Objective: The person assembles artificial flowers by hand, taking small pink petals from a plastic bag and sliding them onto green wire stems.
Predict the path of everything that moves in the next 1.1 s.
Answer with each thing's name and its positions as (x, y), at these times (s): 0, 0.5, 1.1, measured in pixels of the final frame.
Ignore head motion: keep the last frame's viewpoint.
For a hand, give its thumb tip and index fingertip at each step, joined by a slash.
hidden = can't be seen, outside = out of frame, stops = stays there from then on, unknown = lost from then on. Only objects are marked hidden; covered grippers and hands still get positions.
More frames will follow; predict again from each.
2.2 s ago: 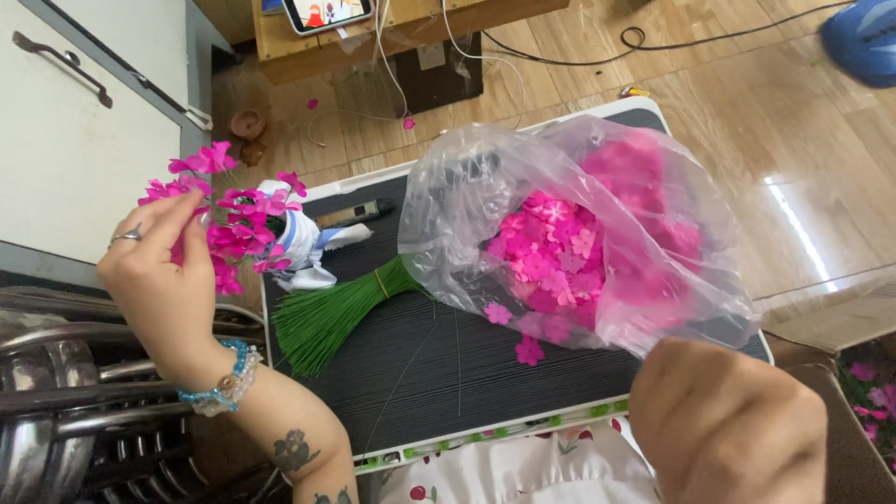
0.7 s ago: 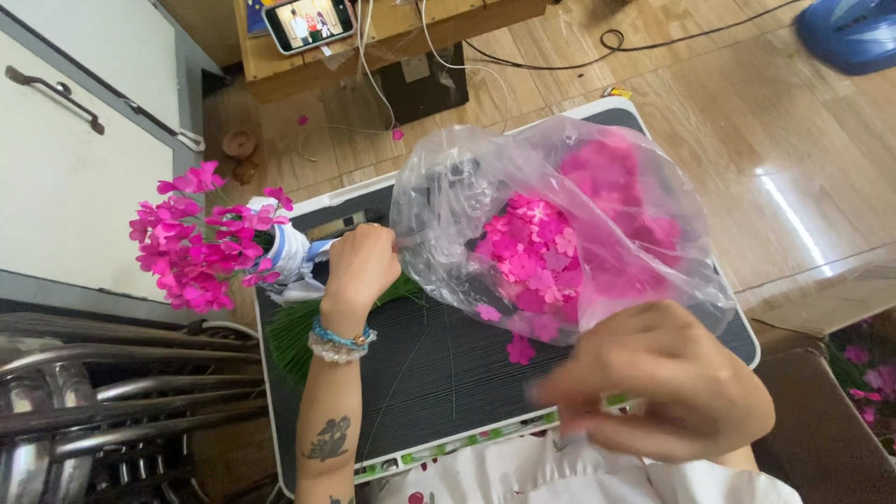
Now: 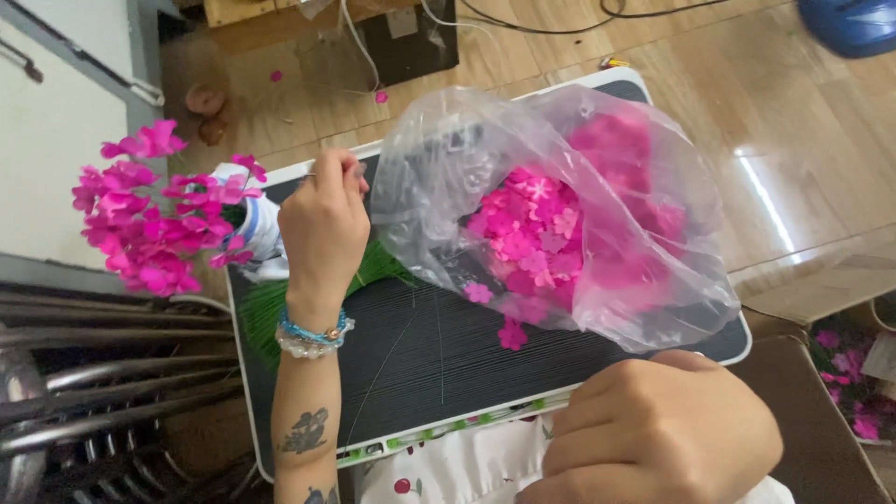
left hand: (348, 169)/(355, 172) (324, 386)/(328, 377) (426, 371)/(429, 361)
right hand: (578, 503)/(525, 493) (480, 401)/(470, 354) (475, 354)/(472, 347)

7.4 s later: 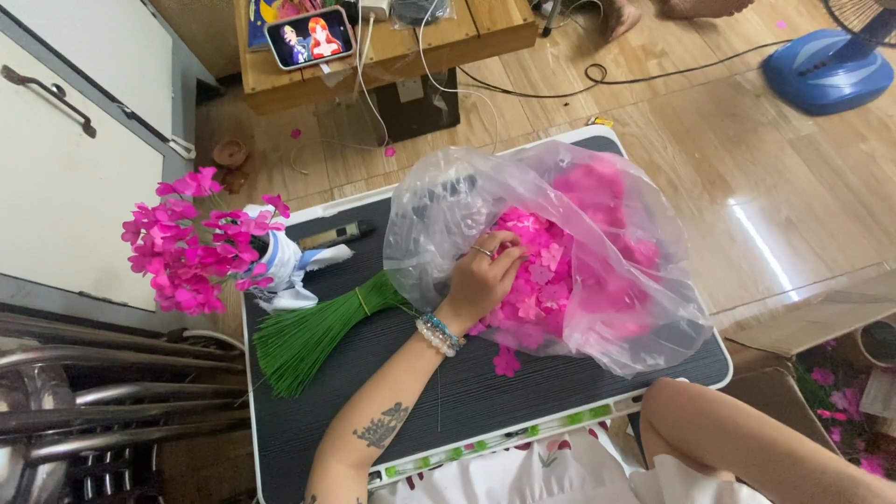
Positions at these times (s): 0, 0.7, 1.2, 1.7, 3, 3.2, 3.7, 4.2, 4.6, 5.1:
small pink flower petal: hidden hidden hidden (497, 238) (450, 258) (419, 262) (455, 273) (477, 366) (480, 354) (496, 349)
thin green wire stem: hidden hidden hidden hidden hidden hidden (540, 281) (564, 304) (586, 326) (618, 357)
left hand: (519, 255)/(521, 253) (526, 257)/(515, 264) (524, 256)/(521, 258) (503, 234)/(503, 225) (444, 258)/(428, 250) (412, 262)/(402, 250) (454, 280)/(448, 261) (473, 364)/(473, 339) (457, 366)/(459, 350) (471, 364)/(469, 357)

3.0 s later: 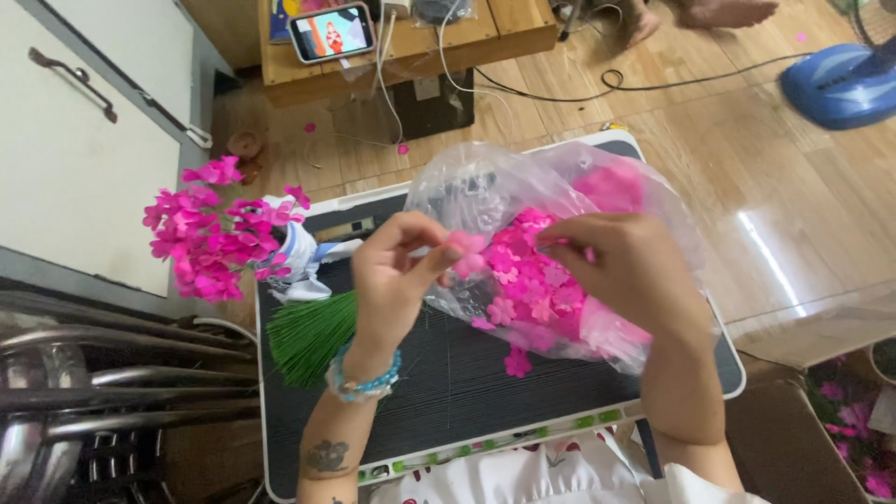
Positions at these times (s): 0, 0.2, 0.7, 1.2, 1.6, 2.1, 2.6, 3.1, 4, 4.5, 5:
small pink flower petal: (468, 252) (437, 255) (474, 267) (494, 360) (498, 348) (514, 344) (500, 341) (503, 351) (465, 343) (483, 319) (477, 342)
thin green wire stem: hidden hidden (558, 278) (583, 302) (605, 325) (638, 357) hidden hidden (537, 328) (507, 347) (504, 371)
left hand: (462, 252)/(446, 243) (430, 254)/(420, 241) (472, 273)/(467, 254) (490, 357)/(493, 332) (474, 359)/(478, 343) (488, 358)/(488, 350) (501, 361)/(481, 343) (506, 371)/(488, 353) (461, 337)/(461, 333) (465, 339)/(490, 331) (487, 366)/(488, 348)
right hand: (547, 247)/(539, 238) (523, 246)/(517, 235) (506, 287)/(503, 261) (538, 353)/(527, 341) (518, 348)/(519, 331) (511, 351)/(521, 319) (513, 339)/(526, 320) (507, 347)/(515, 334) (539, 323)/(497, 302) (532, 339)/(512, 332) (526, 343)/(513, 338)

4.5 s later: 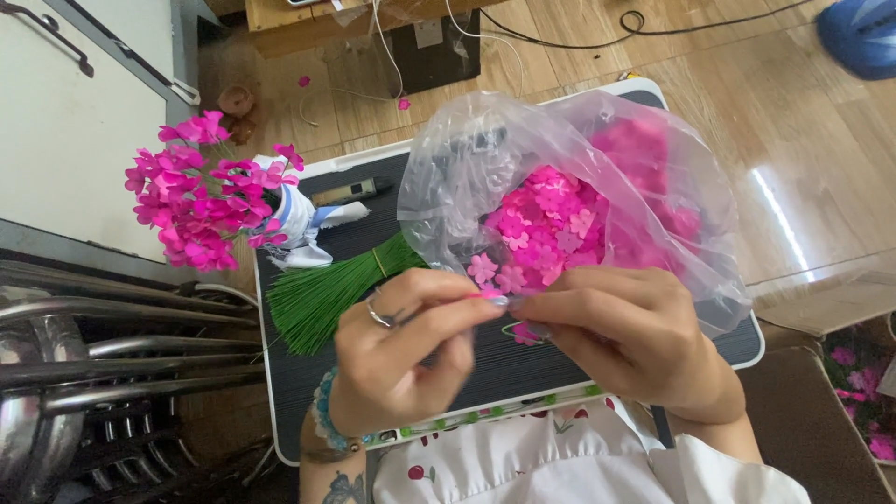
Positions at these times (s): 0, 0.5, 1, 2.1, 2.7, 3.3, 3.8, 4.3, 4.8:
small pink flower petal: (489, 295) (482, 321) (506, 330) (498, 326) (467, 340) hidden hidden hidden (347, 321)
thin green wire stem: (515, 325) (513, 351) (526, 319) (519, 315) (511, 348) (515, 386) (583, 321) (481, 324) (456, 263)
left hand: (469, 317)/(497, 308) (493, 349)/(495, 328) (524, 355)/(506, 346) (536, 352)/(509, 326) (508, 357)/(493, 359) (500, 378)/(485, 373) (488, 380)/(476, 373) (423, 367)/(420, 355) (349, 307)/(346, 321)
right hand: (543, 316)/(521, 308) (537, 321)/(522, 315) (548, 316)/(538, 303) (536, 327)/(525, 301) (553, 347)/(523, 330) (529, 378)/(531, 378) (518, 361)/(528, 345) (543, 296)/(558, 293) (573, 237)/(588, 204)

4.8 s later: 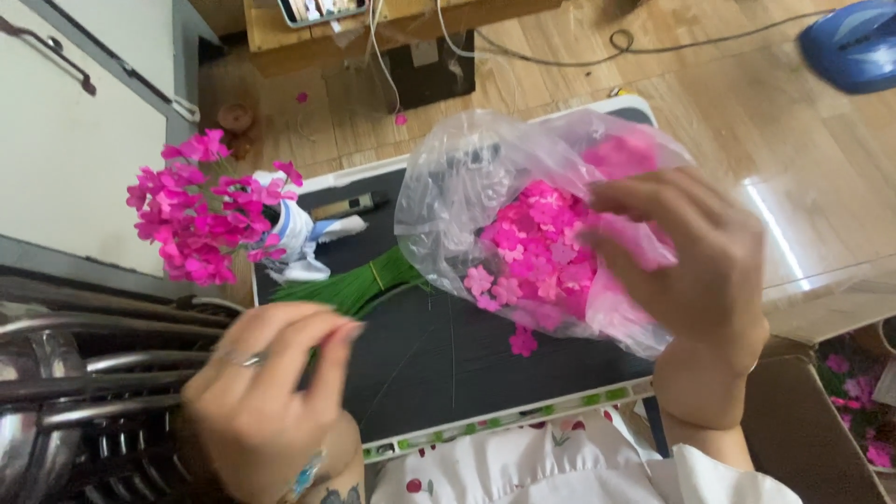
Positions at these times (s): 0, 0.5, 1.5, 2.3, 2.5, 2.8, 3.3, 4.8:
small pink flower petal: (349, 326) (412, 280) (476, 310) (466, 315) (469, 313) (474, 306) (474, 312) (491, 339)
thin green wire stem: (455, 269) (451, 297) (508, 276) (494, 289) (491, 280) (490, 278) (494, 277) (486, 321)
left hand: (350, 312)/(348, 326) (418, 305)/(424, 294) (465, 329)/(440, 290) (474, 323)/(455, 304) (487, 335)/(456, 297) (459, 307)/(449, 302) (480, 320)/(455, 302) (469, 328)/(468, 327)
right hand: (569, 243)/(583, 211) (502, 287)/(486, 285) (508, 293)/(514, 281) (486, 300)/(490, 300) (492, 297)/(495, 296) (492, 293)/(494, 292) (495, 293)/(502, 292) (502, 329)/(509, 349)

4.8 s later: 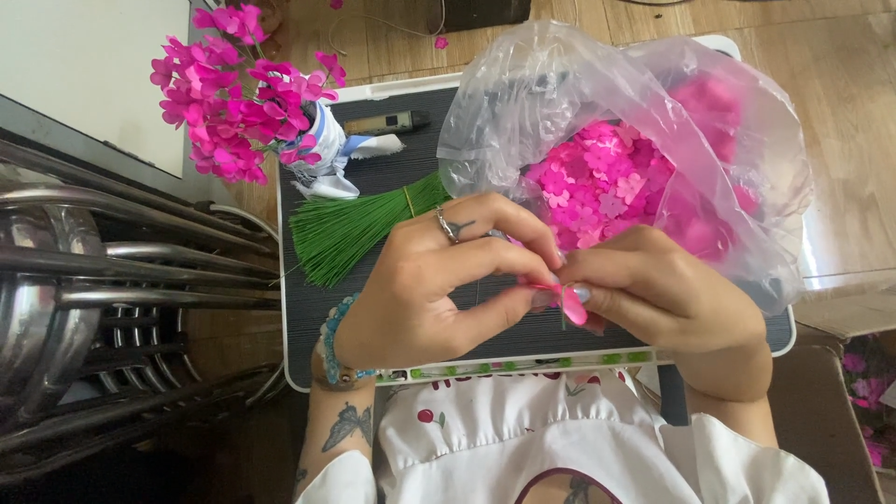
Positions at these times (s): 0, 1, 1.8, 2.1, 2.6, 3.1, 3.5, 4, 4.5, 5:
small pink flower petal: (566, 301) (563, 304) (592, 300) (587, 319) (584, 321) (562, 285) (563, 300) (552, 300) (545, 284) hidden
thin green wire stem: (563, 280) (553, 279) hidden hidden hidden hidden (576, 273) (562, 281) (563, 278) (121, 137)
left hand: (554, 286)/(552, 284) (547, 304)/(544, 295) (563, 302)/(568, 295) (572, 314)/(567, 309) (568, 362)/(581, 289) (550, 295)/(554, 277) (563, 301)/(563, 271) (566, 309)/(555, 289) (526, 284)/(536, 287) (84, 154)/(72, 163)
right hand: (573, 291)/(571, 313) (561, 288)/(557, 301) (558, 322)/(555, 284) (577, 322)/(551, 296) (594, 312)/(572, 298) (566, 283)/(559, 265) (580, 286)/(571, 270) (567, 297)/(565, 278) (574, 292)/(558, 275) (600, 230)/(584, 226)

